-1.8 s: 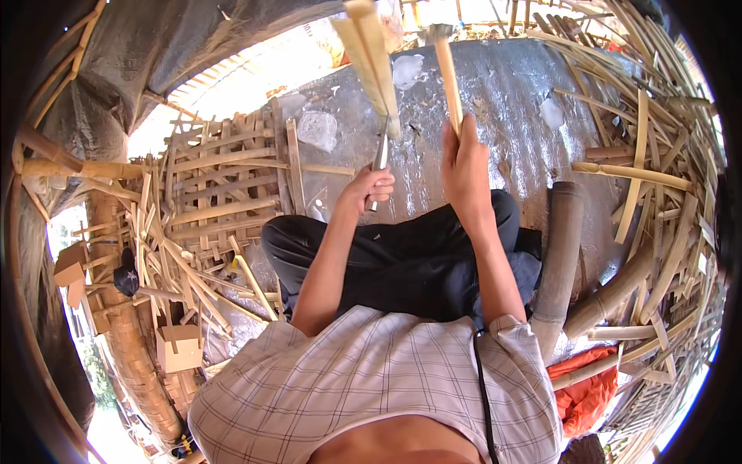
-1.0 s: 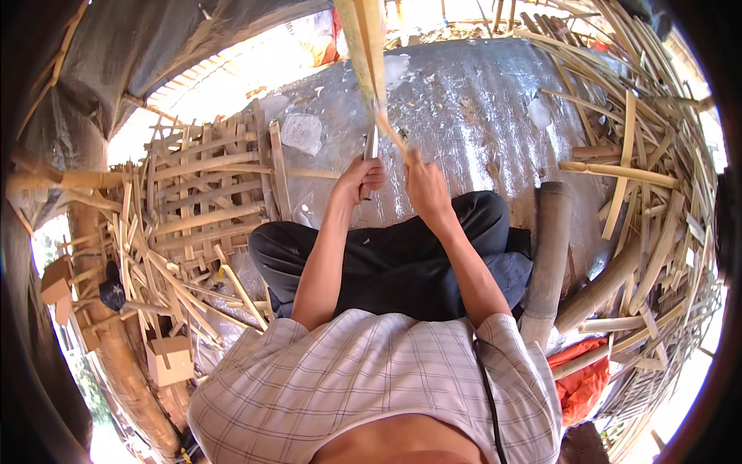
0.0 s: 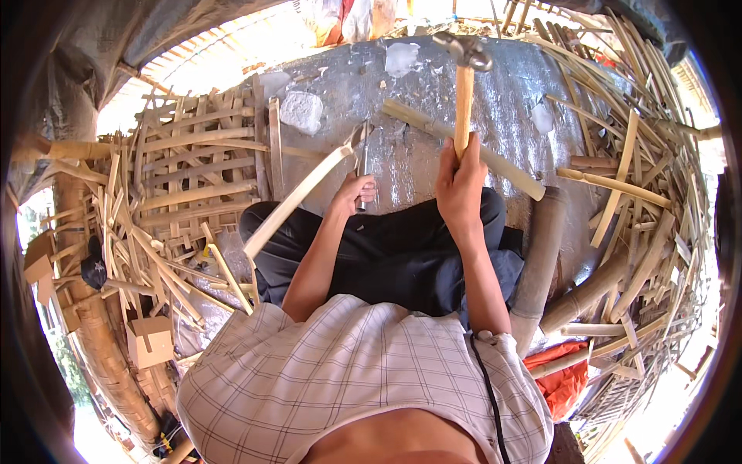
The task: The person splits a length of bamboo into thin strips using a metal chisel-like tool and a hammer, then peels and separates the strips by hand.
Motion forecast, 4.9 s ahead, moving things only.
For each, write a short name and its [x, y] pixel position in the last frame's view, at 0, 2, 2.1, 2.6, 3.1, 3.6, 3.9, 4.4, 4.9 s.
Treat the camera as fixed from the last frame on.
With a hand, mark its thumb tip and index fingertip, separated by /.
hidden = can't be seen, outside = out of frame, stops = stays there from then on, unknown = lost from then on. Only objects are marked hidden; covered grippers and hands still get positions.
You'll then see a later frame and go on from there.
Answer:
claw hammer with wooden handle: [464, 99] [384, 164] [384, 164] [384, 164] [384, 164] [384, 164] [384, 164] [394, 166] [398, 150]
metal splitting knife: [362, 165] [324, 190] [325, 171] [338, 165] [336, 155] [329, 190] stops
narrow bamboo strip: [301, 195] [480, 135] [482, 123] [381, 119] [356, 119] [339, 151] [312, 171] [311, 173] [312, 160]
left hand: [375, 180]/[368, 178] [330, 197]/[331, 204] [335, 175]/[333, 182] [350, 169]/[342, 175] [345, 165]/[333, 163] [279, 124]/[308, 101] [224, 144]/[318, 105] [231, 119]/[305, 110] [248, 122]/[292, 86]
right hand: [447, 143]/[458, 151] [471, 157]/[456, 127] [461, 155]/[444, 129] [369, 153]/[359, 148] [351, 158]/[332, 153] [357, 195]/[336, 196] [362, 209]/[342, 216] [409, 181]/[408, 169] [410, 176]/[417, 172]

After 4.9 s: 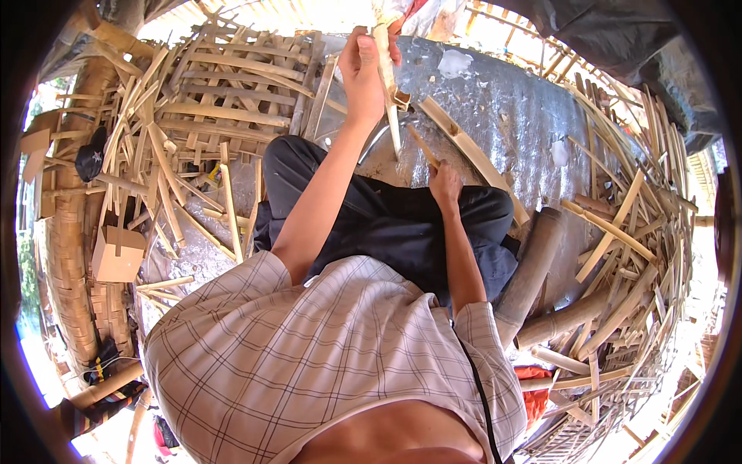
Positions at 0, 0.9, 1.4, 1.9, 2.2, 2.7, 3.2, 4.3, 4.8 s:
claw hammer with wooden handle: [422, 146] [461, 150] [463, 145] [460, 140] [427, 163] [429, 137] [417, 137] [418, 136] [426, 127]
narrow bamboo strip: [390, 93] [406, 93] [400, 96] [397, 99] [399, 97] [391, 97] [386, 98] [396, 92] [382, 93]
left hand: [357, 36]/[395, 32] [441, 45]/[431, 59] [417, 28]/[421, 53] [408, 24]/[413, 53] [406, 24]/[411, 53] [389, 15]/[385, 50] [367, 18]/[365, 50] [378, 17]/[375, 48] [360, 15]/[362, 45]
right hand: [432, 166]/[440, 165] [463, 191]/[464, 212] [461, 193]/[464, 211] [448, 192]/[454, 207] [436, 202]/[444, 211] [428, 184]/[432, 200] [420, 179]/[426, 191] [426, 181]/[434, 189] [433, 177]/[442, 188]

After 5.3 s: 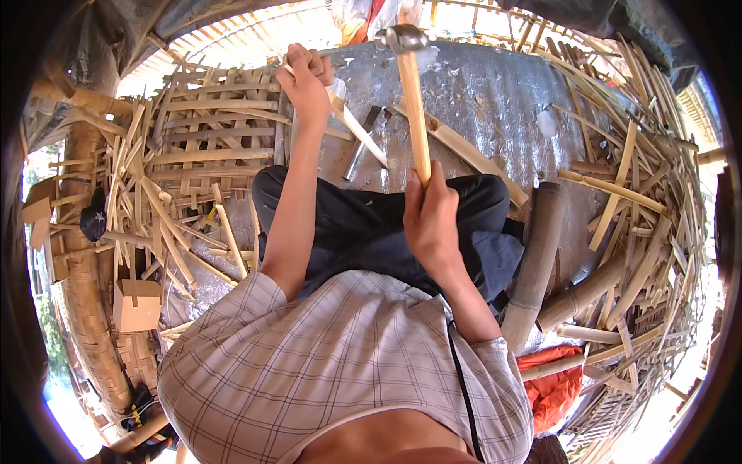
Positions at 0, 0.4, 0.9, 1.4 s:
claw hammer with wooden handle: [414, 110] [414, 117] [434, 138] [399, 162]
narrow bamboo strip: [340, 107] [342, 107] [351, 100] [284, 172]
left hand: [296, 41]/[306, 67] [301, 40]/[310, 69] [327, 29]/[324, 53] [151, 193]/[166, 204]
right hand: [407, 176]/[419, 184] [408, 177]/[418, 186] [437, 170]/[443, 178] [429, 163]/[425, 156]

